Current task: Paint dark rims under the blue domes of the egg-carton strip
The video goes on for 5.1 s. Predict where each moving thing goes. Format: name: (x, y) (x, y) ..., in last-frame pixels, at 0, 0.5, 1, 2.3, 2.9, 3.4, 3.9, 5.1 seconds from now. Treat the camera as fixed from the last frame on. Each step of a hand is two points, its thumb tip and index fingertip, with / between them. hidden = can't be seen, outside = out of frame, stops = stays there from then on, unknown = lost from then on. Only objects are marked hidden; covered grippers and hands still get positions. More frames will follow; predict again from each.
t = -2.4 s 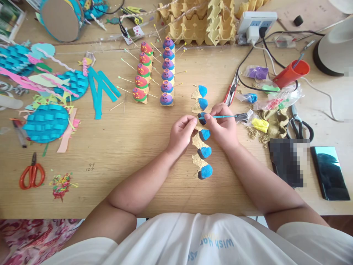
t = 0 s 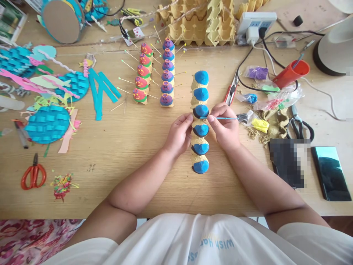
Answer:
left hand: (196, 108)/(196, 117) (195, 107)/(196, 118) (195, 109)/(196, 116) (194, 112)/(195, 115) (194, 111)/(194, 115) (192, 109)/(197, 116) (188, 109)/(196, 117) (185, 107)/(195, 118)

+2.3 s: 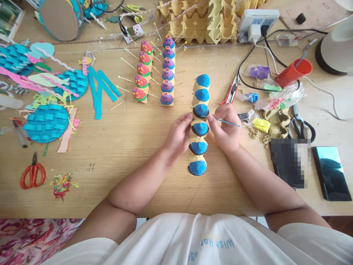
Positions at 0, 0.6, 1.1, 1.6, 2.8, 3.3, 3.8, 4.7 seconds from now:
thin blue craft tool: (223, 121) (225, 118) (222, 119) (222, 117) (223, 119) (223, 118) (222, 117) (223, 112)
left hand: (194, 111)/(196, 114) (194, 110)/(194, 114) (193, 108)/(198, 115) (189, 108)/(197, 116) (185, 106)/(196, 117) (193, 108)/(198, 116) (190, 105)/(199, 117) (194, 108)/(197, 114)
right hand: (208, 116)/(212, 121) (213, 113)/(217, 119) (209, 115)/(214, 120) (209, 115)/(215, 119) (210, 115)/(215, 122) (211, 113)/(215, 121) (211, 112)/(215, 119) (214, 107)/(209, 114)

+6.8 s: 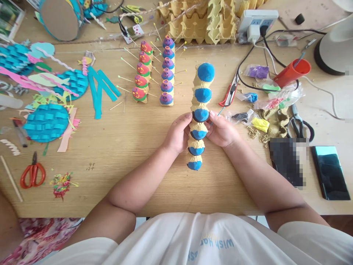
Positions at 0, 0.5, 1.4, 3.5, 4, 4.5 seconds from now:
left hand: (191, 106)/(199, 119) (196, 109)/(197, 117) (199, 110)/(196, 113) (192, 106)/(196, 114) (187, 104)/(201, 115) (189, 105)/(201, 117)
right hand: (210, 111)/(208, 121) (208, 114)/(207, 120) (205, 116)/(206, 118) (209, 110)/(205, 118) (211, 113)/(207, 119) (211, 114)/(209, 122)

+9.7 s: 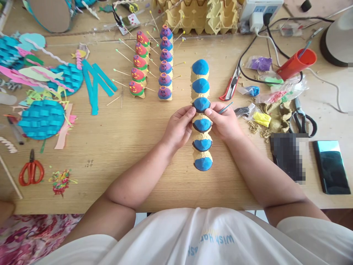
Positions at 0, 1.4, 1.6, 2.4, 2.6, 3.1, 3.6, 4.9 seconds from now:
left hand: (197, 104)/(197, 107) (201, 105)/(198, 108) (200, 107)/(197, 108) (188, 97)/(193, 107) (190, 98)/(195, 106) (194, 100)/(193, 108) (195, 100)/(196, 109) (191, 99)/(192, 105)
right hand: (205, 108)/(207, 111) (210, 104)/(210, 112) (213, 103)/(210, 113) (238, 88)/(217, 106) (210, 105)/(210, 108) (203, 111)/(208, 115) (203, 114)/(210, 115) (203, 115)/(211, 115)

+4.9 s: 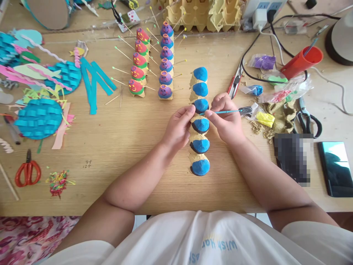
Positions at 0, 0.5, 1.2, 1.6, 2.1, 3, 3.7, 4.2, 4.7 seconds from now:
thin blue craft tool: (222, 112) (222, 111) (232, 107) (227, 109) (225, 107) (215, 118) (252, 108) (243, 108) (223, 115)
small plastic bag of black clay: (247, 110) (247, 110) (247, 110) (247, 110) (247, 110) (247, 110) (247, 110) (229, 117) (193, 112)
left hand: (192, 98)/(194, 104) (190, 96)/(195, 104) (194, 100)/(194, 108) (193, 98)/(195, 107) (188, 105)/(190, 97) (190, 110)/(189, 95) (187, 106)/(188, 95) (188, 106)/(190, 96) (200, 108)/(200, 109)
right hand: (205, 114)/(213, 114) (206, 113)/(214, 114) (224, 93)/(217, 99) (205, 106)/(213, 102) (205, 107)/(210, 103) (206, 118)/(208, 114) (234, 106)/(238, 97) (233, 114)/(228, 104) (207, 110)/(205, 103)

